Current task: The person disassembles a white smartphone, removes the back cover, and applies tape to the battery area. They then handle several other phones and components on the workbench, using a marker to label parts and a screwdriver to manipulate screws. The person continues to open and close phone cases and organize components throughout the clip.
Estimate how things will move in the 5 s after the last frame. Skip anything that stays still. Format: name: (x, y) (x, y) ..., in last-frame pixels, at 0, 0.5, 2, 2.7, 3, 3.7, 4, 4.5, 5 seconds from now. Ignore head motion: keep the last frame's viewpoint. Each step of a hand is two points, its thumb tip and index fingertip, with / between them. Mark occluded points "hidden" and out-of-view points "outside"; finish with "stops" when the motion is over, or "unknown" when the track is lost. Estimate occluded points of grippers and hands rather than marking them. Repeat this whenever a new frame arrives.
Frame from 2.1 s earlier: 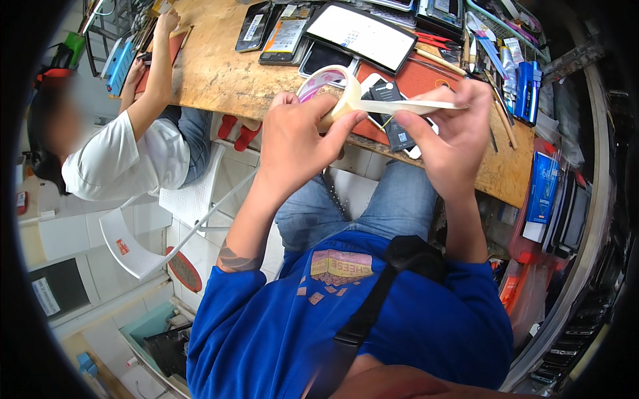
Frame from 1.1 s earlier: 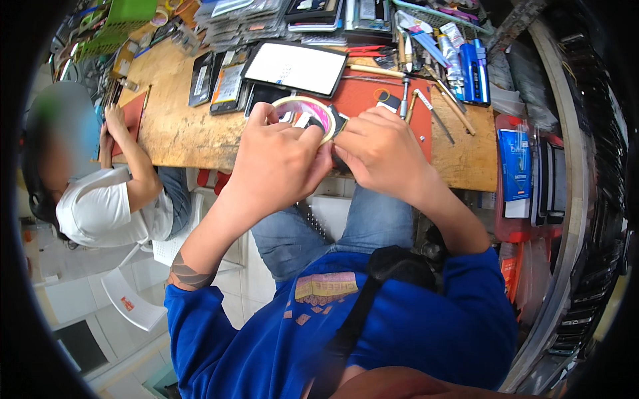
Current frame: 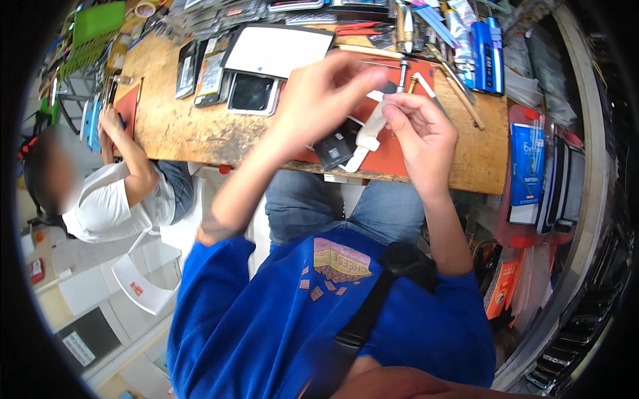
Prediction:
strip of masking tape: (370, 130) (323, 127) (331, 124) stops
left hand: (379, 78)/(366, 77) (312, 142)/(317, 133) (315, 159)/(324, 130) (317, 149)/(303, 152) (310, 151)/(304, 156) (307, 146)/(303, 155) (306, 144)/(302, 153) (312, 144)/(303, 146) (315, 140)/(307, 145)
right hand: (385, 111)/(387, 89) (340, 101)/(347, 98) (339, 105)/(346, 102) (346, 102)/(355, 89) (346, 96)/(353, 93) (343, 91)/(353, 88) (342, 91)/(349, 89) (342, 91)/(347, 91) (334, 94)/(353, 98)

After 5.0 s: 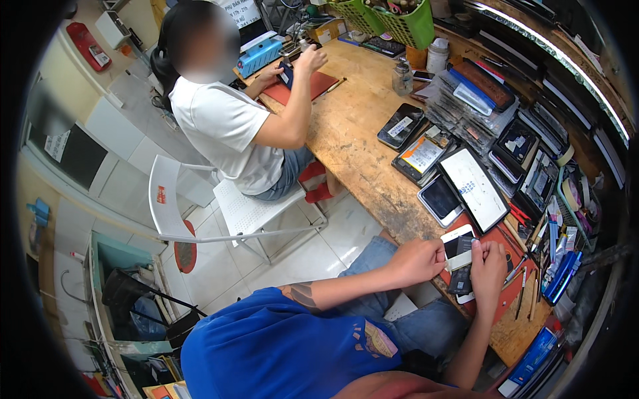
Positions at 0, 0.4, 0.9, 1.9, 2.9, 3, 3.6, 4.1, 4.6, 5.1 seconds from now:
strip of masking tape: (459, 260) (458, 261) (469, 257) (480, 256) stops
white smartphone: (461, 262) (462, 264) (472, 257) (480, 254) stops
black phone battery: (462, 265) (461, 265) (470, 260) (477, 256) stops
left hand: (444, 262)/(436, 260) (443, 263)/(434, 261) (453, 256)/(449, 256) (473, 248)/(466, 253) (474, 246)/(473, 248) (472, 246)/(470, 247) (471, 242)/(465, 241) stops
right hand: (478, 243)/(482, 253) (475, 244)/(475, 255) (490, 242)/(482, 257) (507, 245)/(485, 243) stops

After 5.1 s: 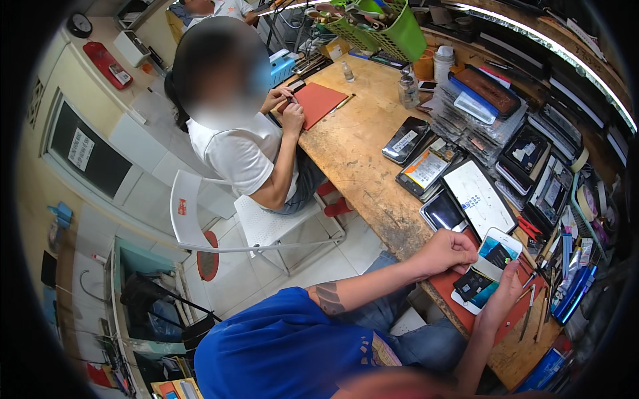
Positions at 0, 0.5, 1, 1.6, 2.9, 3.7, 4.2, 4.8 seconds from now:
right hand: (517, 261)/(497, 256) (517, 258)/(495, 254) (516, 257)/(495, 254) (512, 258)/(489, 258) (501, 258)/(487, 256) (505, 262)/(493, 259) stops

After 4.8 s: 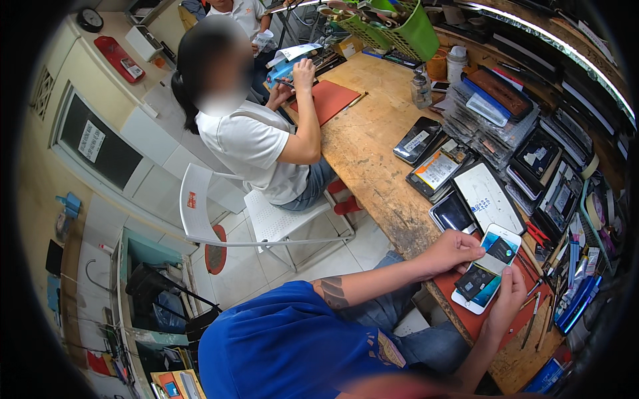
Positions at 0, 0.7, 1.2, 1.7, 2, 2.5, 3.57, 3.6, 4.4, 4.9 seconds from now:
strip of masking tape: (490, 264) (492, 263) (491, 263) (490, 263) (490, 264) (490, 266) (489, 269) (489, 266) (491, 268) (477, 245)
white smartphone: (487, 268) (489, 267) (489, 267) (488, 267) (487, 268) (487, 269) (486, 272) (486, 269) (488, 272) (473, 254)
black phone battery: (484, 268) (487, 267) (486, 267) (485, 268) (484, 269) (485, 270) (484, 273) (484, 270) (486, 273) (471, 253)
left hand: (483, 250)/(481, 259) (480, 253)/(483, 256) (480, 252)/(482, 256) (480, 250)/(481, 258) (481, 251)/(480, 258) (481, 253)/(477, 261) (480, 256)/(476, 263) (480, 255)/(476, 262) (481, 257)/(479, 261) (464, 230)/(460, 236)
right hand: (510, 268)/(502, 261) (511, 268)/(504, 261) (511, 267)/(504, 260) (510, 267)/(503, 260) (509, 268)/(502, 261) (511, 267)/(501, 263) (508, 268)/(499, 264) (508, 267)/(499, 263) (510, 269)/(507, 260) (498, 249)/(493, 252)

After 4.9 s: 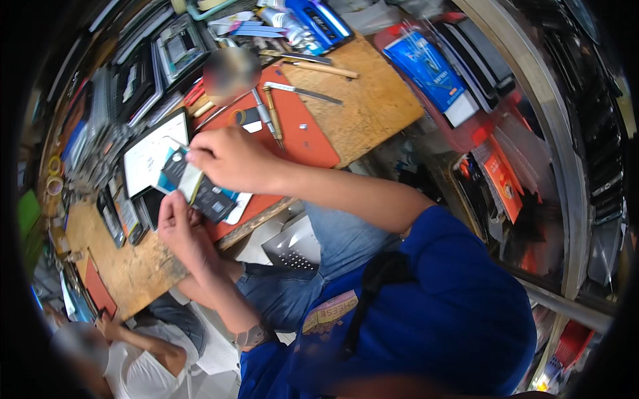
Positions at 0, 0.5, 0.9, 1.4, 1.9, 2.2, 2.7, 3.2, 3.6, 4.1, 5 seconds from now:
strip of masking tape: (189, 181) (204, 177) (218, 180) (219, 176) (227, 182) (235, 181) (247, 167) (240, 178) (237, 182) (227, 192) (227, 192)
white smartphone: (200, 186) (213, 181) (223, 183) (226, 181) (233, 186) (241, 186) (253, 170) (249, 182) (247, 185) (236, 195) (236, 195)
black phone battery: (198, 188) (209, 183) (222, 188) (225, 183) (231, 190) (240, 190) (252, 175) (246, 186) (245, 189) (233, 197) (233, 197)
left hand: (175, 195)/(180, 200) (188, 189)/(197, 185) (204, 191)/(199, 182) (211, 185)/(204, 170) (212, 178)/(192, 159) (220, 175)/(202, 157) (205, 192)/(196, 174) unknown
right hand: (191, 156)/(200, 158) (206, 153)/(214, 153) (216, 147)/(233, 156) (216, 138)/(227, 147) (214, 134)/(211, 129) (228, 131)/(228, 130) (240, 119)/(239, 119) (240, 133)/(240, 126) (236, 134)/(237, 131) (233, 139)/(230, 138) (266, 248)/(271, 237)

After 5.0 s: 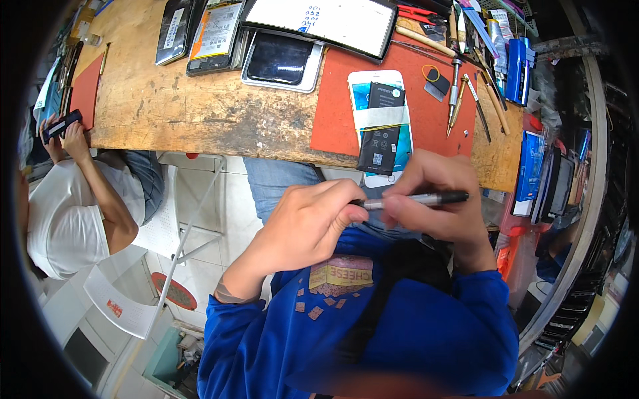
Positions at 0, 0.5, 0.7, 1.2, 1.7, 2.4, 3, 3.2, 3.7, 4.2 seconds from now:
black and silver marker pen: (414, 200) (437, 127) (433, 132) (435, 139) (437, 135) (439, 133) (445, 135) (445, 135) (451, 136) (453, 134)
black marker cap: (356, 204) (356, 174) (355, 161) (349, 156) stops
left hand: (354, 210)/(346, 202) (376, 169)/(354, 159) (370, 166)/(352, 158) (361, 159)/(344, 160) (357, 155)/(341, 163) (360, 152)/(343, 160) (359, 151)/(343, 159) (358, 151)/(343, 159) (358, 150)/(345, 158) (355, 146)/(341, 159)
right hand: (395, 204)/(403, 197) (399, 118)/(402, 111) (394, 121)/(399, 116) (394, 127)/(399, 123) (397, 126)/(404, 121) (395, 120)/(401, 115) (405, 123)/(410, 119) (407, 123)/(410, 119) (410, 124)/(415, 119) (413, 121)/(419, 120)

